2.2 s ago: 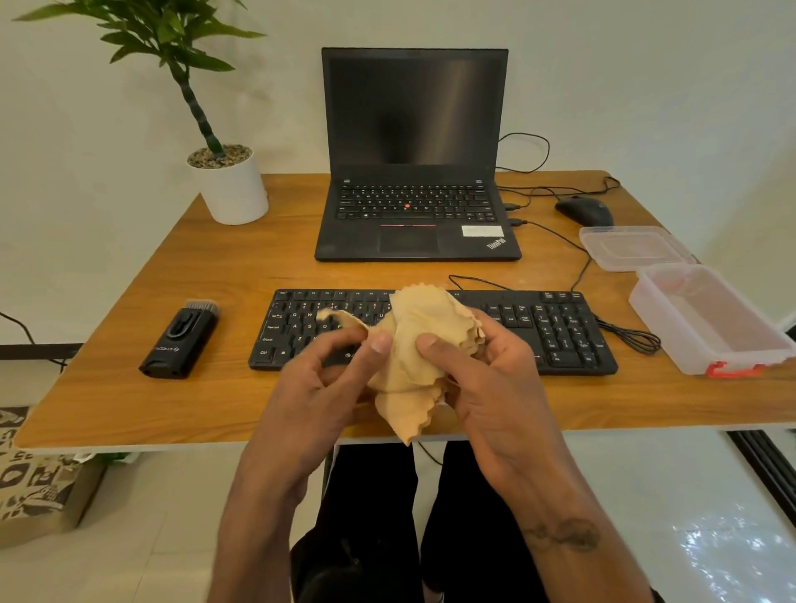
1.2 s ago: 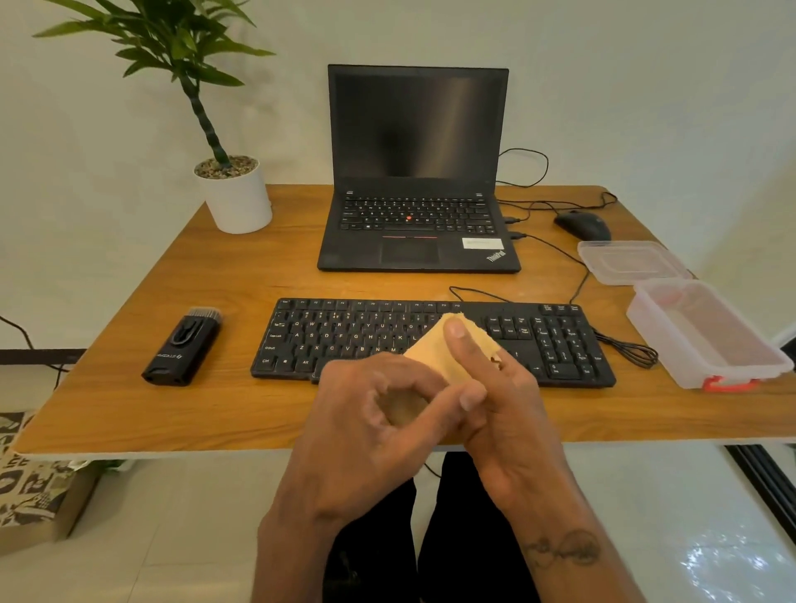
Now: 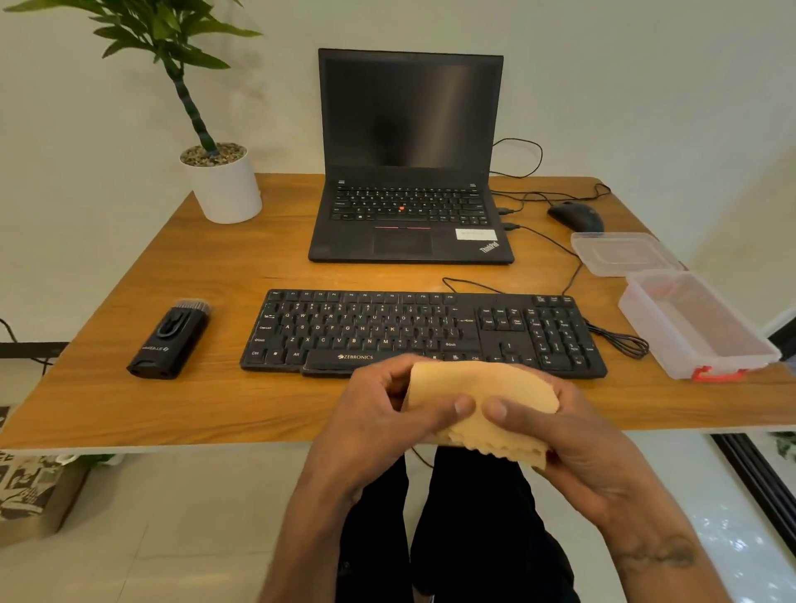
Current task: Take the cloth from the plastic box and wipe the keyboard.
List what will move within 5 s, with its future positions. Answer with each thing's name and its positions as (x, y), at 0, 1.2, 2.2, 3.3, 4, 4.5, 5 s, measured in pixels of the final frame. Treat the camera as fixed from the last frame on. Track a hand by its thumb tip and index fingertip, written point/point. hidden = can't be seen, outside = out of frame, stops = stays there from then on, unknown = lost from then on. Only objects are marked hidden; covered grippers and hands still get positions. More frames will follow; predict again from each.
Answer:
yellow cleaning cloth: (479, 404) (544, 301) (471, 302) (494, 358) (589, 369) (551, 298) (574, 365)
left hand: (469, 406)/(453, 376) (534, 373)/(492, 322) (513, 369)/(460, 257) (500, 363)/(455, 259) (523, 380)/(462, 265) (523, 378)/(463, 267) (523, 373)/(454, 263)
right hand: (494, 424)/(469, 375) (533, 318)/(539, 291) (469, 330)/(453, 298) (510, 397)/(468, 338) (617, 440)/(578, 372) (556, 314)/(546, 276) (582, 411)/(565, 349)

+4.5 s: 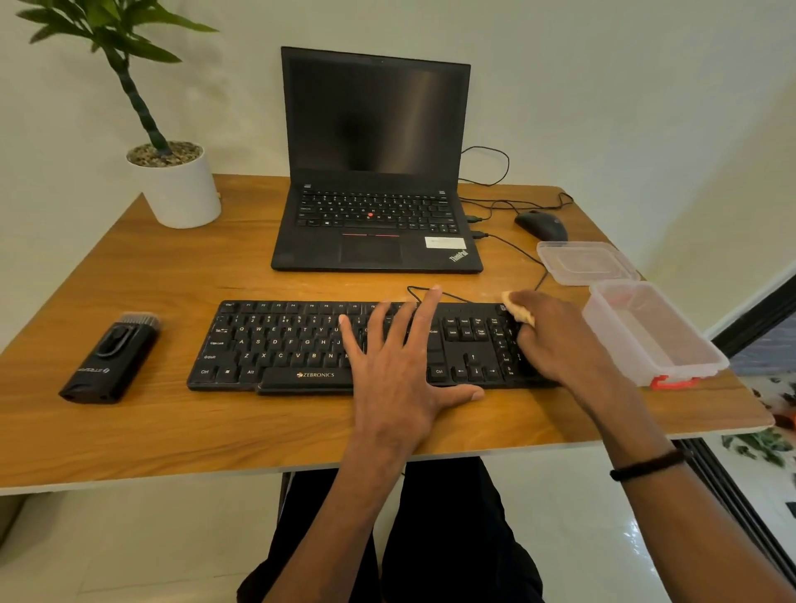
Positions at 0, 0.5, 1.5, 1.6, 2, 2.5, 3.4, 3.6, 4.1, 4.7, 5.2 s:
yellow cleaning cloth: (519, 308) (541, 377) (502, 316) (506, 320) (523, 322) (517, 306) (507, 367) (518, 395) (495, 314) (473, 386) (498, 305)
left hand: (492, 392)/(431, 280) (492, 386)/(422, 275) (490, 391)/(424, 279) (491, 392)/(424, 278) (491, 390)/(421, 275) (492, 392)/(423, 276) (490, 391)/(416, 273) (491, 390)/(417, 273) (488, 391)/(419, 271) (470, 378)/(418, 272) (416, 393)/(329, 290)
right hand: (524, 325)/(513, 287) (549, 423)/(532, 360) (507, 332)/(490, 293) (512, 340)/(490, 299) (540, 349)/(508, 308) (511, 325)/(516, 301) (509, 408)/(488, 354) (523, 426)/(489, 386) (485, 337)/(496, 301) (486, 404)/(452, 380) (491, 318)/(494, 287)

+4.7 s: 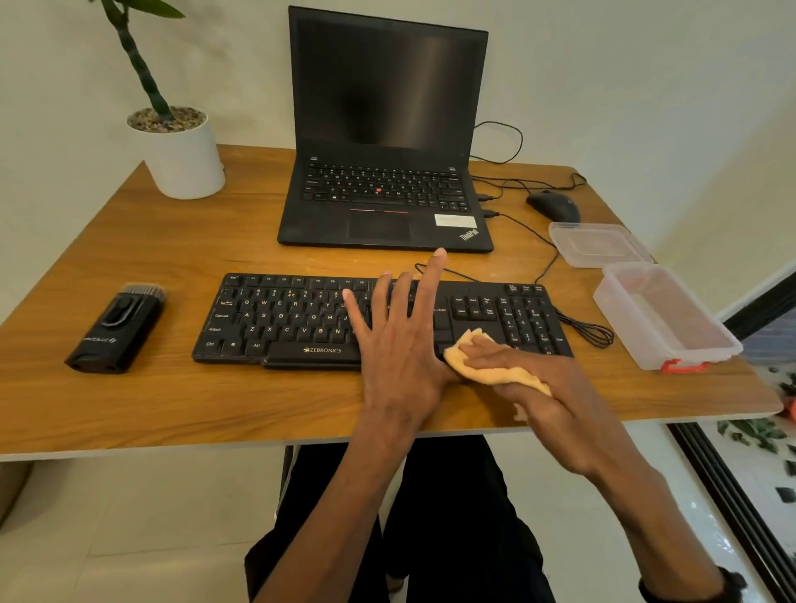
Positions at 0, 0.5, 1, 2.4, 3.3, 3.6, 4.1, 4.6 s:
yellow cleaning cloth: (485, 364) (511, 285) (430, 322) (399, 355) (364, 292) (352, 368) (415, 276) (311, 309)
left hand: (481, 358)/(432, 247) (427, 370)/(340, 264) (423, 365)/(338, 267) (402, 357)/(327, 265) (360, 365)/(232, 273) (353, 360)/(230, 273) (328, 369)/(192, 269) (322, 366)/(183, 271)
right hand: (498, 383)/(464, 359) (504, 297)/(507, 267) (422, 346)/(415, 298) (405, 388)/(372, 351) (339, 321)/(347, 270) (375, 404)/(329, 368) (406, 294)/(410, 259) (306, 346)/(292, 294)

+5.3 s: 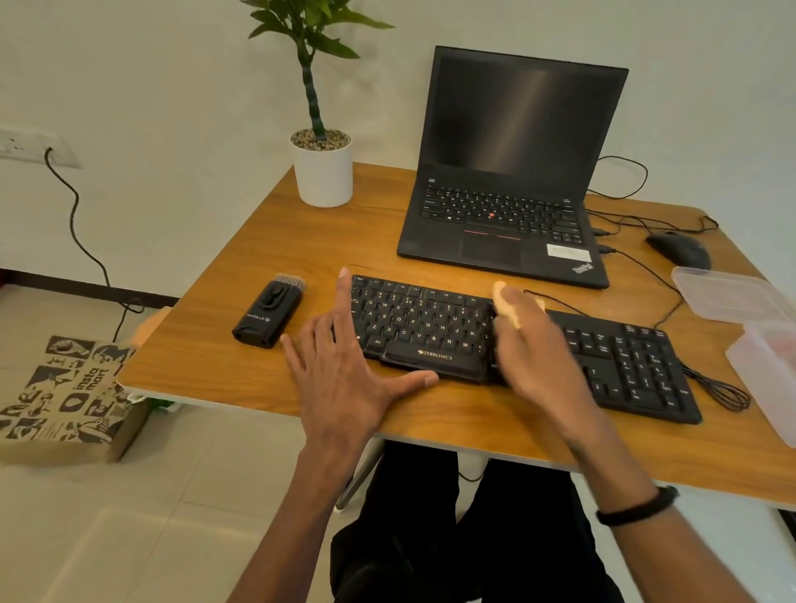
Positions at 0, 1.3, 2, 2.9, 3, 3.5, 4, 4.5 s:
yellow cleaning cloth: (507, 305) (477, 282) (373, 330) (370, 283) (367, 285) (351, 327) (363, 237) (331, 313)
left hand: (444, 373)/(333, 268) (429, 360)/(318, 261) (361, 359)/(304, 270) (393, 365)/(300, 274) (388, 364)/(301, 275) (365, 360)/(298, 281) (398, 375)/(295, 272) (361, 355)/(288, 274)
right hand: (495, 317)/(502, 286) (508, 262)/(485, 254) (355, 365)/(353, 315) (343, 304)/(355, 267) (344, 313)/(350, 275) (347, 358)/(327, 329) (359, 230)/(351, 225) (331, 345)/(314, 328)

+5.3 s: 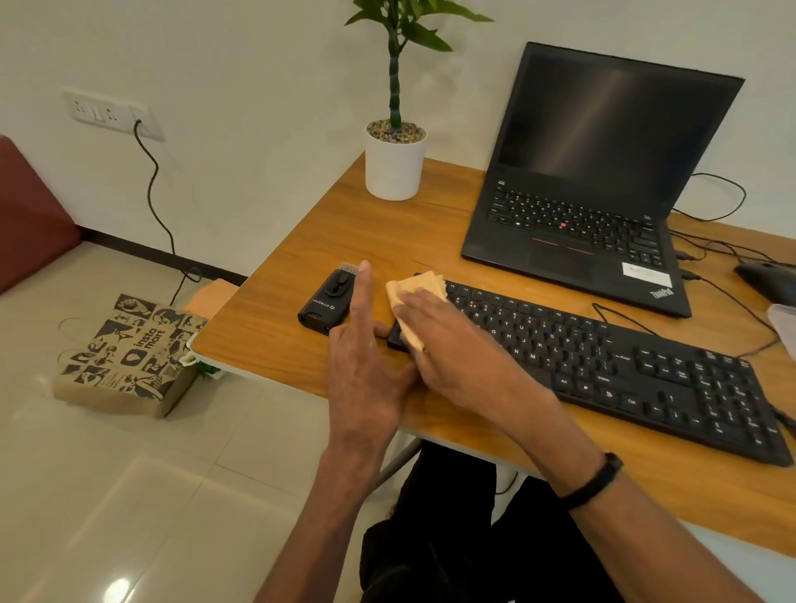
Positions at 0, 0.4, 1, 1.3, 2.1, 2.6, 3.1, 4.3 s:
yellow cleaning cloth: (414, 300) (434, 322) (418, 315) (483, 341) (553, 365) (606, 381) (789, 427) (560, 301)
left hand: (428, 352)/(361, 270) (433, 360)/(360, 270) (418, 349)/(356, 268) (419, 350)/(358, 269) (411, 341)/(362, 278) (562, 368)/(556, 331) (563, 373)/(553, 335) (565, 375)/(563, 337)
right hand: (410, 339)/(395, 291) (425, 361)/(418, 323) (414, 350)/(405, 322) (485, 386)/(474, 354) (556, 411)/(550, 372) (623, 436)/(613, 399) outside/(795, 442) (577, 303)/(557, 287)

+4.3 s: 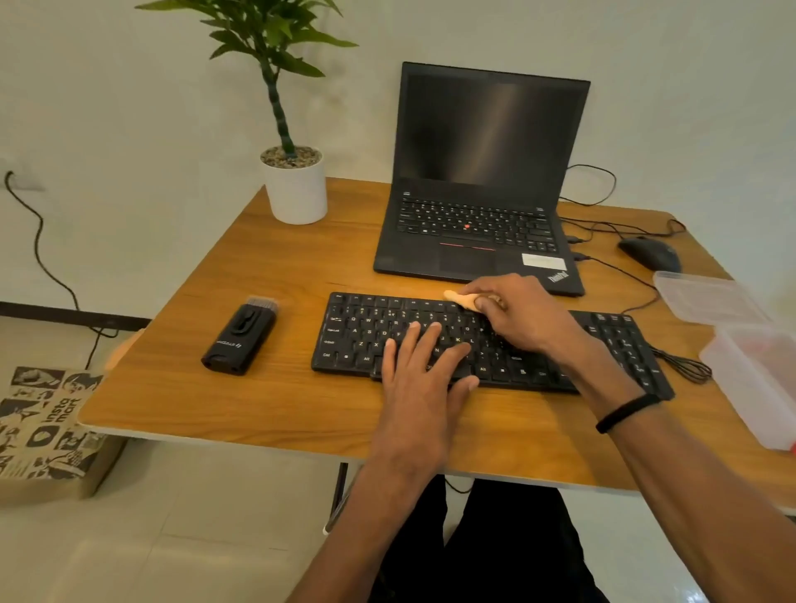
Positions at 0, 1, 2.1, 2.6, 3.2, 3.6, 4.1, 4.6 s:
yellow cleaning cloth: (466, 300) (331, 292) (430, 298) (502, 303) (548, 306) (559, 312) (528, 307) (455, 303)
right hand: (480, 299)/(461, 287) (362, 300)/(333, 296) (460, 316)/(433, 308) (529, 324)/(498, 311) (572, 334)/(542, 308) (564, 352)/(558, 311) (535, 320)/(529, 301) (463, 302)/(448, 301)

